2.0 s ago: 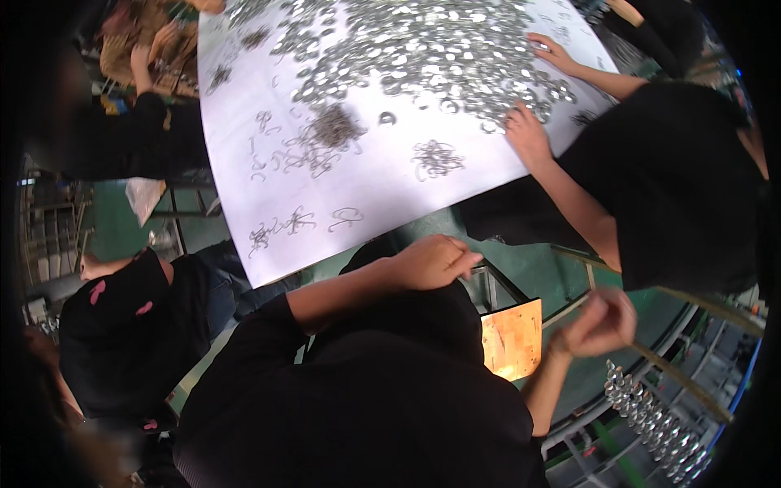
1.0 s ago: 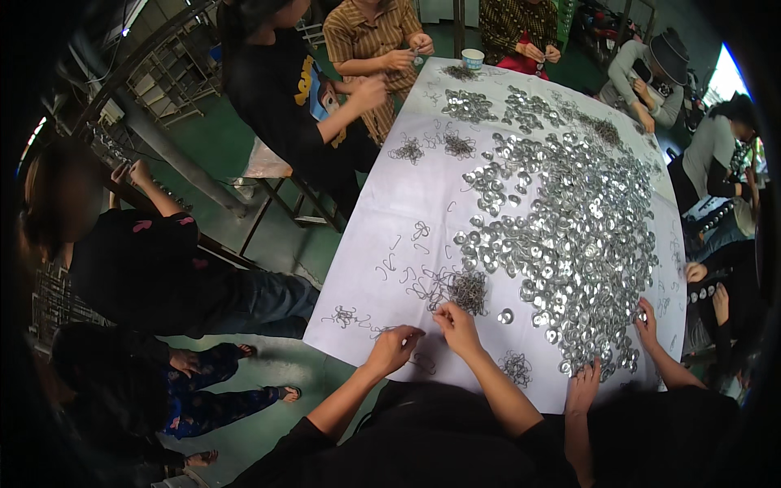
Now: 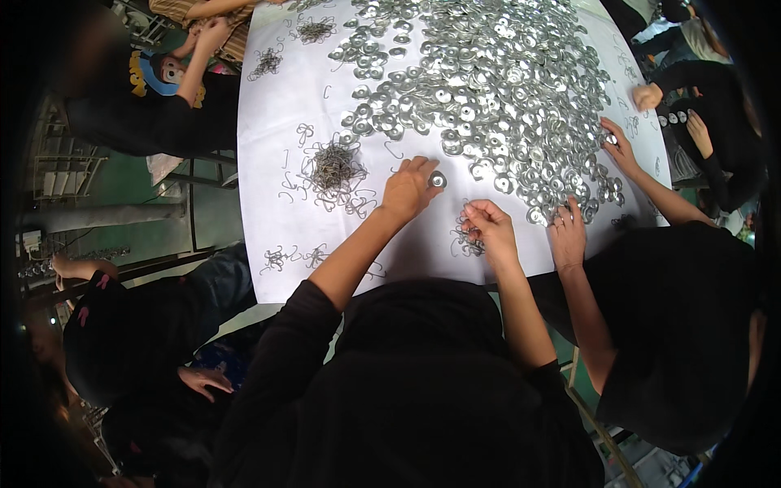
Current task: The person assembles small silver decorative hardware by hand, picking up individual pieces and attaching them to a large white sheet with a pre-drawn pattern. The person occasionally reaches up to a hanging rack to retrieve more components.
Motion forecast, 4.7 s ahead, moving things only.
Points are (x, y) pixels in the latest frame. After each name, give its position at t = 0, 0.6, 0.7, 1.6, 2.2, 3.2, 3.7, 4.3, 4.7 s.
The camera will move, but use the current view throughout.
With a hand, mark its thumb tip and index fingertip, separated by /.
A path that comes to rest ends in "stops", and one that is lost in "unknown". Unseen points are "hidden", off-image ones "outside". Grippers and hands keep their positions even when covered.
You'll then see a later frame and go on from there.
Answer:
chain of silver discs and wire hooks: (437, 181) (439, 184) (442, 184) (426, 174) (365, 142) (323, 174) (417, 168) (461, 143) (485, 151)
left hand: (433, 184)/(430, 173) (429, 190)/(429, 187) (434, 191)/(432, 188) (417, 167)/(420, 166) (362, 151)/(361, 144) (329, 180)/(327, 172) (411, 181)/(407, 178) (439, 158)/(437, 148) (449, 156)/(447, 146)
right hand: (468, 208)/(465, 209) (450, 177)/(449, 179) (453, 176)/(452, 178) (436, 186)/(440, 181) (416, 160)/(416, 154) (397, 199)/(396, 197) (429, 167)/(431, 166) (473, 150)/(478, 146) (495, 156)/(501, 152)

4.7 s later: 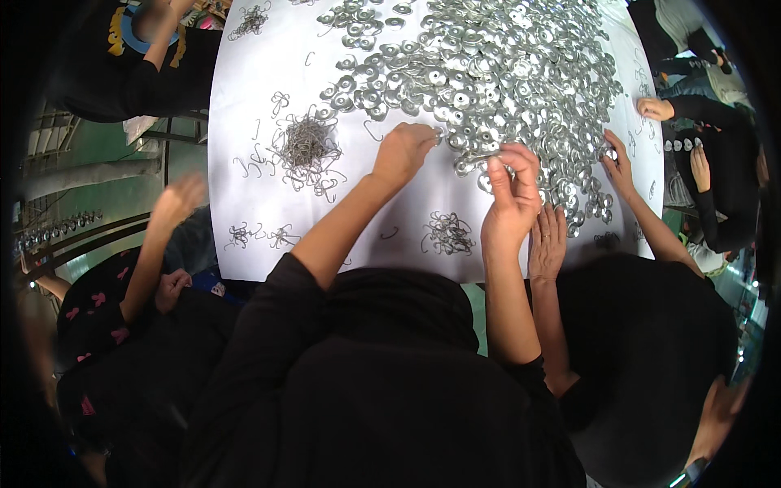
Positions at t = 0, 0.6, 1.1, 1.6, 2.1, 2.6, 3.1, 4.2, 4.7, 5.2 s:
chain of silver discs and wire hooks: (476, 160) (391, 147) (257, 132) (327, 155) (426, 158) (481, 170) (410, 141) (353, 143) (406, 153) (459, 153)
left hand: (435, 145)/(435, 133) (377, 143)/(379, 123) (253, 141)/(247, 123) (319, 160)/(317, 138) (411, 154)/(411, 135) (435, 136)/(435, 124) (400, 143)/(398, 133) (340, 148)/(337, 131) (397, 161)/(392, 147) (389, 108)/(393, 98)
right hand: (486, 162)/(494, 158) (396, 160)/(404, 155) (336, 185)/(335, 182) (383, 169)/(381, 172) (442, 151)/(446, 147) (494, 167)/(501, 161) (413, 153)/(419, 150) (421, 187)/(422, 191) (418, 147)/(419, 144) (476, 144)/(486, 138)

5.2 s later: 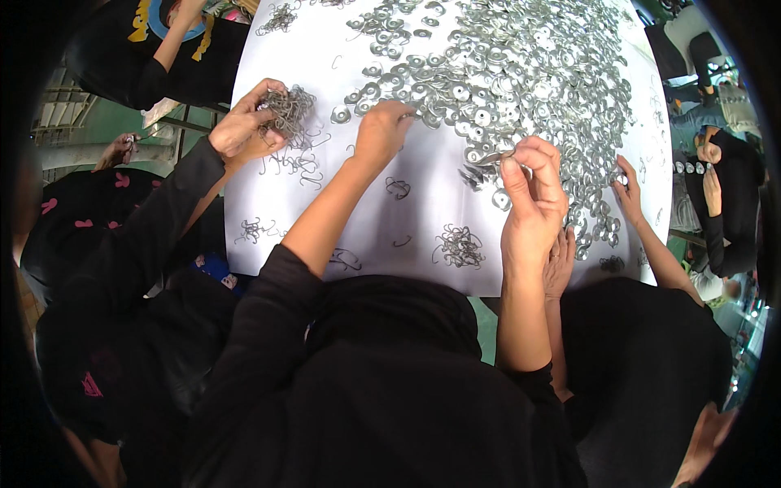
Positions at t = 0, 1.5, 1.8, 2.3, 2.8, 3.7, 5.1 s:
chain of silver discs and wire hooks: (481, 168) (343, 134) (324, 135) (349, 139) (397, 152) (462, 125) (266, 97)
left hand: (411, 119)/(415, 109) (334, 122)/(345, 93) (312, 124)/(320, 92) (337, 129)/(346, 101) (387, 139)/(382, 119) (402, 111)/(399, 98) (234, 81)/(228, 72)
right hand: (498, 161)/(507, 156) (396, 178)/(403, 177) (403, 176)/(410, 177) (416, 186)/(422, 183) (414, 132)/(415, 129) (483, 107)/(496, 100) (366, 154)/(372, 151)

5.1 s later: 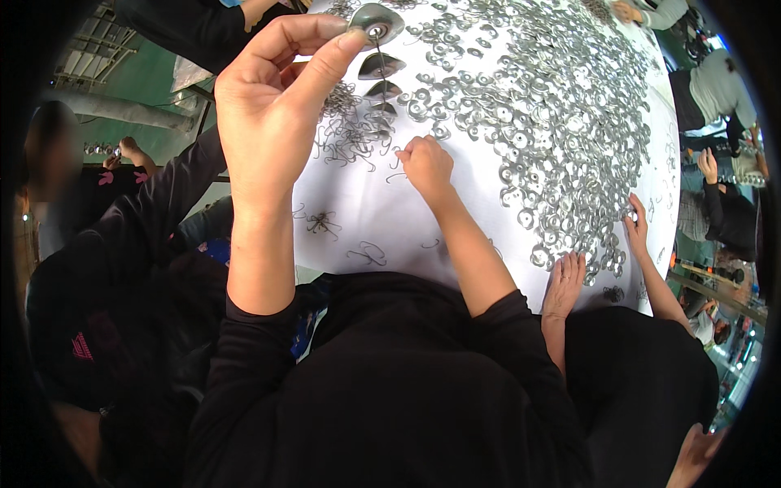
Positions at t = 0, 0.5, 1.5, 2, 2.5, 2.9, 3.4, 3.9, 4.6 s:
chain of silver discs and wire hooks: (381, 67) (406, 103) (591, 314) (528, 392) (479, 362) (480, 351) (464, 349) (443, 327) (440, 318)
left hand: (357, 42)/(347, 32) (386, 79)/(380, 68) (502, 192)/(500, 181) (495, 201)/(499, 188) (486, 345)/(491, 340) (472, 353)/(481, 345) (452, 358)/(458, 350) (439, 348)/(444, 340) (435, 336)/(441, 327)
right hand: (405, 155)/(410, 154) (456, 140)/(455, 139) (627, 342)/(638, 339) (528, 409)/(538, 407) (483, 366)/(490, 368) (478, 359)/(486, 359) outside (424, 245)/(416, 226) (407, 164)/(403, 159)

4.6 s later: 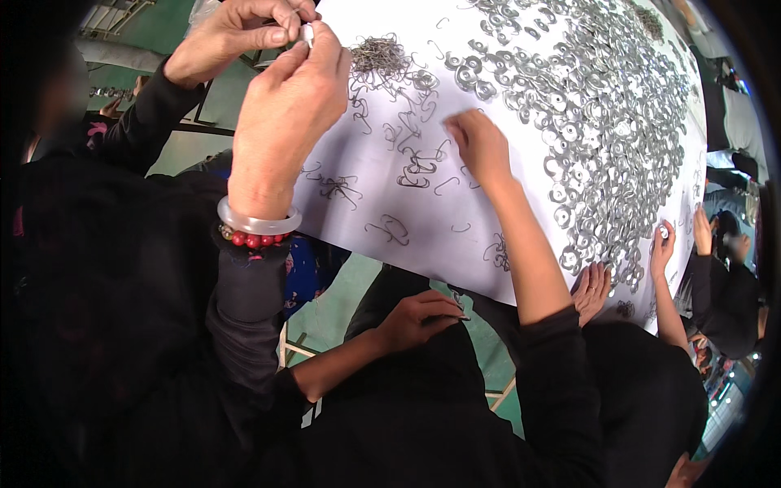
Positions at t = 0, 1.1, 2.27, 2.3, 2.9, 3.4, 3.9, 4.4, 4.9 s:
chain of silver discs and wire hooks: (460, 305) (495, 326) (505, 327) (503, 327) (487, 323) (474, 321) (460, 321) (461, 318) (460, 325)
left hand: (452, 324)/(460, 315) (483, 328)/(487, 317) (518, 296)/(529, 282) (512, 301)/(523, 287) (481, 327)/(505, 309) (464, 330)/(484, 315) (458, 338)/(476, 322) stops
right hand: (448, 133)/(445, 126) (507, 329)/(506, 327) (509, 334)/(514, 333) (508, 334)/(513, 332) (488, 325)/(495, 323) (492, 288)/(498, 284) (460, 176)/(459, 171) (425, 177)/(424, 178) (489, 170)/(486, 165)

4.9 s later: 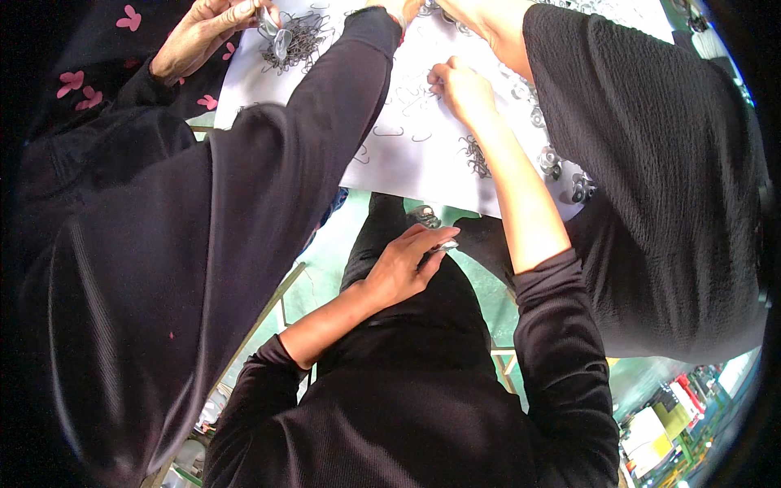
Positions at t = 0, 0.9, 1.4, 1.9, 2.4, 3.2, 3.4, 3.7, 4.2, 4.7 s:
chain of silver discs and wire hooks: (437, 232) (460, 230) (479, 244) (491, 245) (468, 247) (454, 239) (451, 245) (444, 243) (447, 245) (456, 235)
left hand: (441, 254)/(455, 229) (449, 236)/(463, 204) (493, 183)/(508, 169) (534, 148)/(538, 137) (475, 222)/(476, 213) (451, 256)/(452, 243) (448, 265)/(448, 253) (444, 266)/(446, 253) (446, 264)/(450, 253) (452, 250)/(454, 238)
right hand: (440, 86)/(437, 82) (471, 235)/(473, 232) (488, 254)/(494, 251) (496, 256)/(500, 256) (478, 249)/(483, 247) (466, 173)/(472, 161) (430, 132)/(433, 116) (418, 106)/(424, 96) (454, 111)/(459, 109) (492, 167)/(487, 168)

